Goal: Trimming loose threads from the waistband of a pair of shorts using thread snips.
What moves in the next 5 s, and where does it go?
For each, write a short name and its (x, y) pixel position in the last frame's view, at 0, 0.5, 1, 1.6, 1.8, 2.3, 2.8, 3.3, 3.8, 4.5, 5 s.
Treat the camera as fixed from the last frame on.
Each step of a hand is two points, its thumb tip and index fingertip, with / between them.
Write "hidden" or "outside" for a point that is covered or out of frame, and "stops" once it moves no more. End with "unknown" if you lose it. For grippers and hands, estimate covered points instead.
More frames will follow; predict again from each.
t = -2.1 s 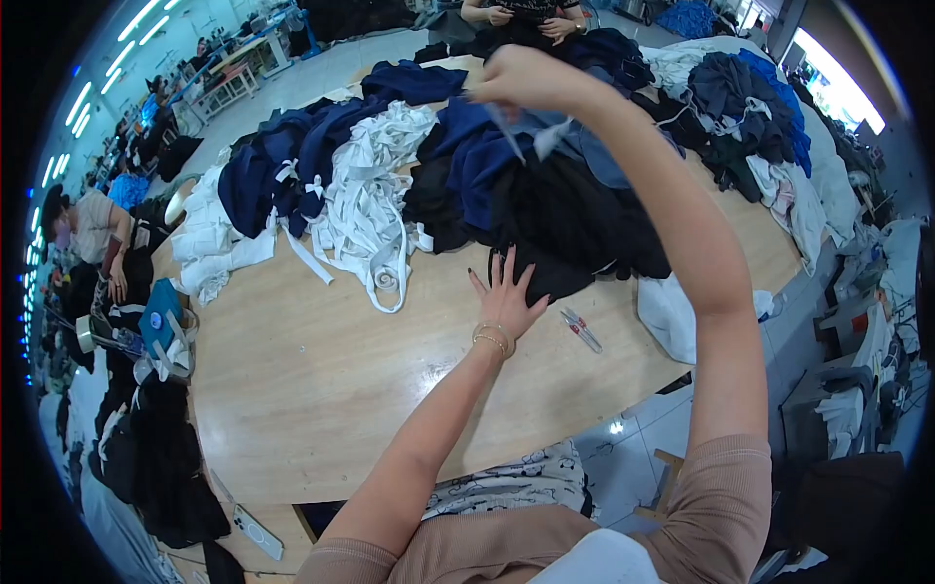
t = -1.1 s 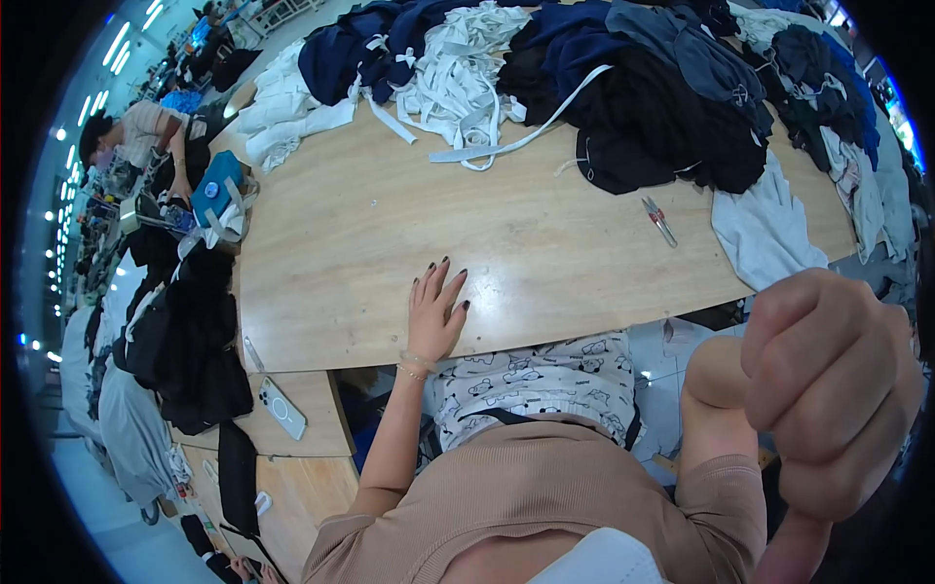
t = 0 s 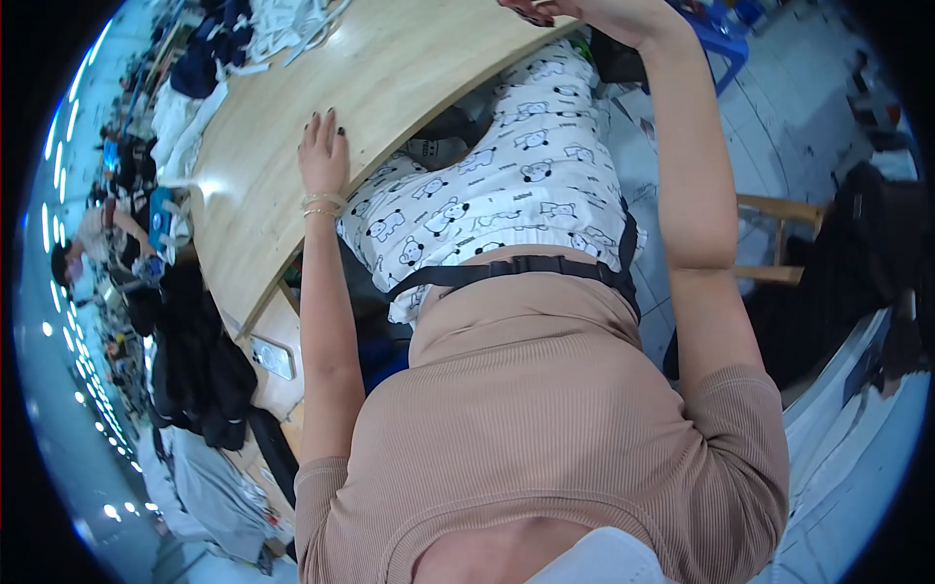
left hand: (340, 135)/(332, 110) (323, 135)/(320, 111) (314, 136)/(313, 111) (331, 134)/(321, 112) (341, 134)/(331, 112) (356, 129)/(345, 106) (366, 143)/(352, 119) (357, 142)/(345, 117) (347, 152)/(337, 126) (370, 209)/(374, 210) (437, 283)/(440, 275)
right hand: outside/(515, 1) outside/(579, 8) outside/(594, 3) outside/(546, 20) outside/(557, 22) (585, 8)/(584, 29) outside/(534, 18) (546, 28)/(551, 52) (598, 28)/(599, 51) (555, 123)/(558, 128) (537, 219)/(540, 214)

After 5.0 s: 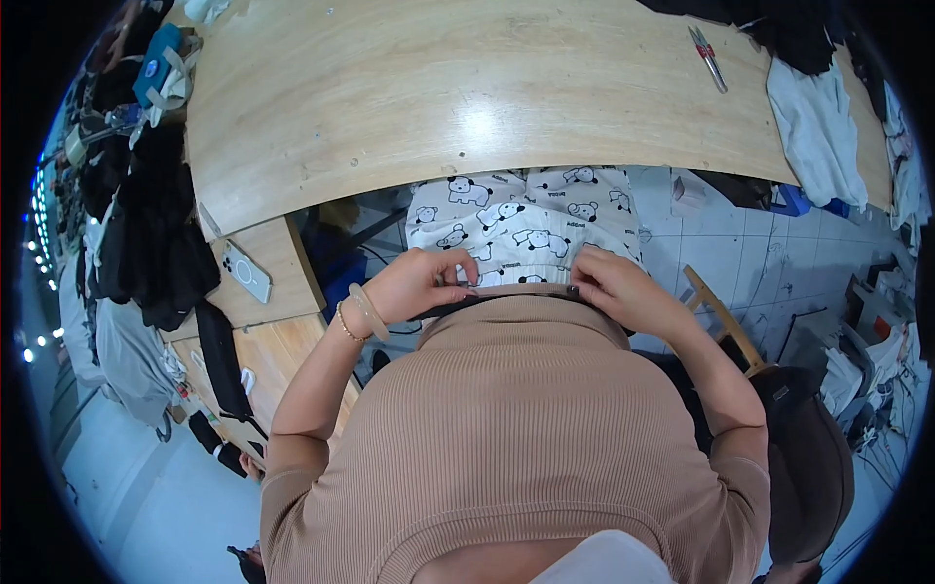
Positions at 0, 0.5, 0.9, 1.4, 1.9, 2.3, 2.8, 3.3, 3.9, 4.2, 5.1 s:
blue-gray shorts: hidden hidden hidden hidden hidden (550, 17) (524, 27) (470, 5) (517, 50) (514, 54) (517, 58)
thin gray fabric tie strip: hidden hidden hidden hidden hidden outside (455, 20) outside (506, 42) (515, 42) (503, 33)
left hand: (462, 293)/(467, 286) (451, 238)/(449, 235) (436, 255)/(440, 248) unknown
right hand: (577, 291)/(581, 286) (584, 190)/(582, 186) (586, 225)/(579, 217) unknown

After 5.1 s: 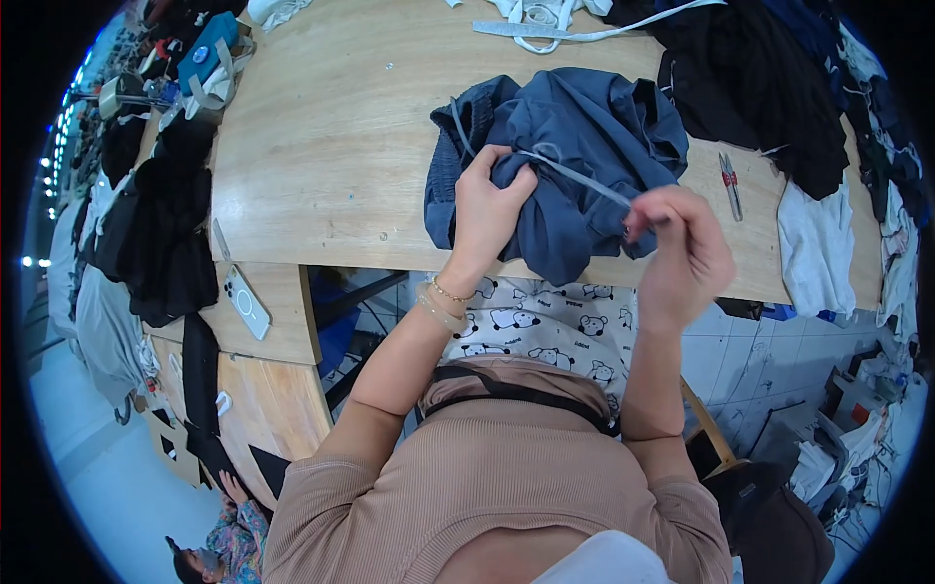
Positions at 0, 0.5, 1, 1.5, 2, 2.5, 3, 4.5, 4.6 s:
blue-gray shorts: (561, 168) (564, 168) (561, 164) (559, 165) (564, 164) (579, 156) (563, 162) (598, 67) (605, 58)
left hand: (531, 171)/(518, 162) (500, 165)/(503, 142) (467, 177)/(471, 147) (471, 191)/(471, 161) (476, 191)/(474, 163) (548, 176)/(533, 142) (491, 146)/(497, 130) (403, 18)/outside (407, 1)/outside
right hand: (657, 200)/(643, 204) (897, 359)/(896, 343) (830, 235)/(821, 228) (899, 348)/(899, 337) (825, 261)/(828, 258) (609, 208)/(636, 155) (663, 128)/(646, 112) outside outside

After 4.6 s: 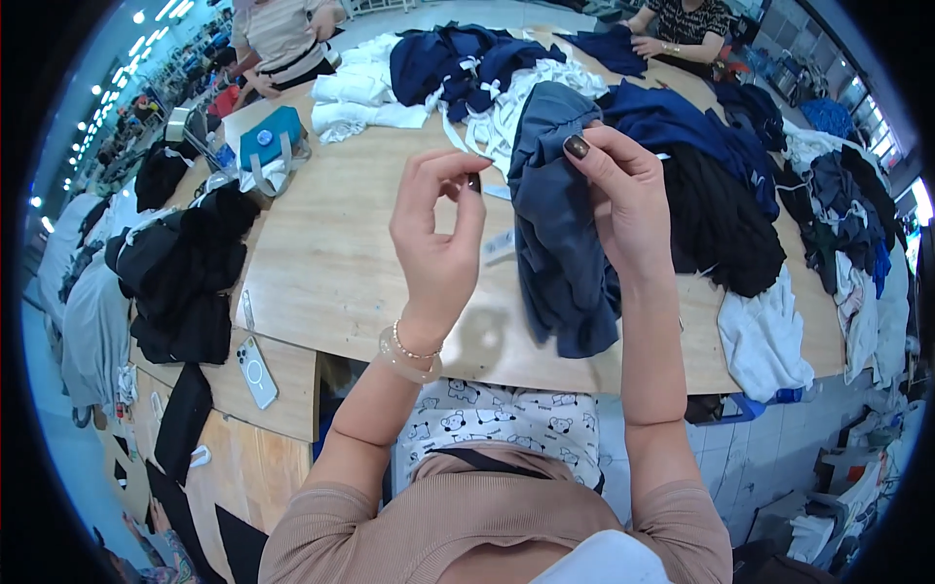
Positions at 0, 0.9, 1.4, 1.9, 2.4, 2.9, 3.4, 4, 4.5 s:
blue-gray shorts: (564, 222) (525, 219) (537, 225) (518, 285) (535, 296) (522, 272) (481, 205) (500, 246) (504, 267)
left hand: (468, 185)/(477, 163) (459, 119)/(465, 106) (502, 182)/(509, 161) (502, 194)/(523, 202) (529, 229)/(523, 208) (478, 228)/(485, 218) (477, 92)/(470, 42) (464, 155)/(468, 167) (485, 207)/(496, 192)
right hand: (577, 154)/(570, 147) (551, 176)/(560, 171) (561, 215)/(550, 183) (578, 246)/(575, 204) (557, 213)/(556, 213) (585, 219)/(569, 202) (527, 236)/(519, 210) (571, 184)/(568, 180) (575, 218)/(578, 214)

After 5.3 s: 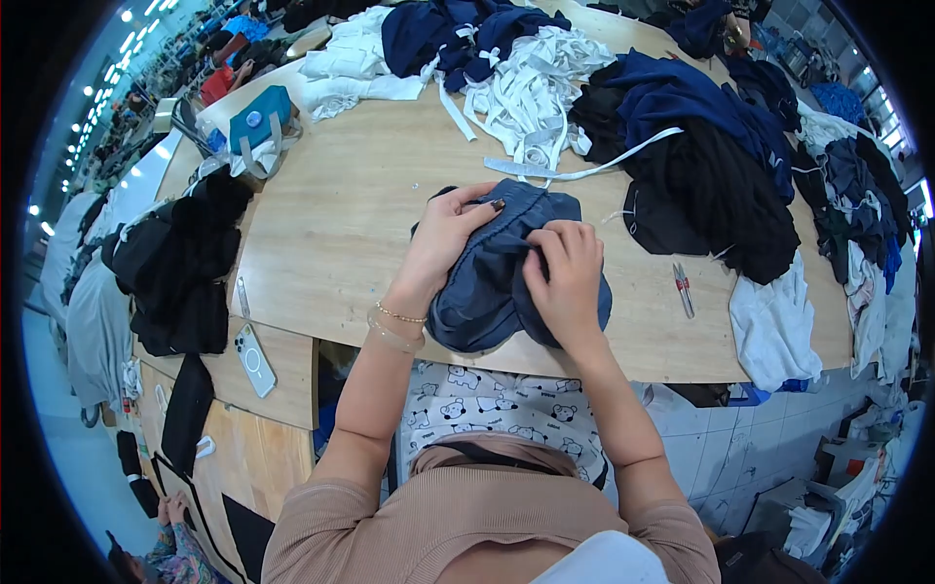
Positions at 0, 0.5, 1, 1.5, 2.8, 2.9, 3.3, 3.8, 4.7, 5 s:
blue-gray shorts: (508, 269) (506, 274) (513, 277) (511, 284) (531, 270) (534, 269) (536, 270) (521, 277) (497, 294) (506, 296)
left hand: (497, 208)/(502, 192) (524, 276)/(530, 237) (528, 282)/(521, 268) (533, 296)/(538, 278) (536, 282)/(539, 253) (535, 284)/(537, 257) (537, 284)/(540, 253) (522, 242)/(512, 219) (449, 293)/(471, 309) (463, 282)/(485, 295)
right hand: (533, 258)/(537, 241) (558, 240)/(556, 235) (573, 235)/(573, 247) (563, 269)/(564, 251) (566, 192)/(569, 186) (566, 187)/(567, 179) (567, 180)/(569, 172) (527, 265)/(550, 252) (509, 254)/(493, 260) (525, 243)/(536, 252)

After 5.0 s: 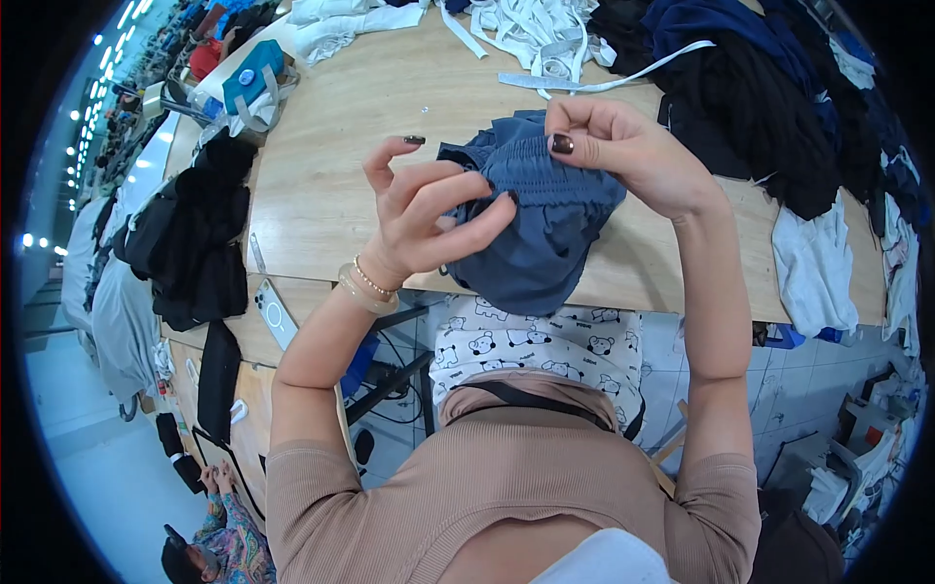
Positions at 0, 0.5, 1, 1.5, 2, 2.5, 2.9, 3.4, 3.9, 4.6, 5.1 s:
red-handled thread snips: (729, 214) (729, 214) (729, 214) (729, 214) (729, 214) (729, 214) (729, 214) (729, 214) (723, 200) (656, 226) (620, 226)
left hand: (482, 202)/(509, 214) (487, 192)/(517, 204) (492, 187)/(523, 199) (492, 188)/(519, 200) (494, 188)/(519, 200) (500, 187)/(529, 199) (482, 194)/(539, 139) (562, 228)/(564, 223) (572, 226)/(577, 220) (576, 207)/(583, 191) (575, 208)/(577, 195)
right hand: (552, 149)/(566, 161) (553, 159)/(539, 161) (580, 174)/(556, 173) (577, 175)/(553, 174) (572, 174)/(545, 165) (578, 184)/(554, 176) (591, 189)/(575, 185) (594, 222)/(591, 215) (722, 199)/(741, 196) (655, 227)/(643, 220) (619, 236)/(609, 222)

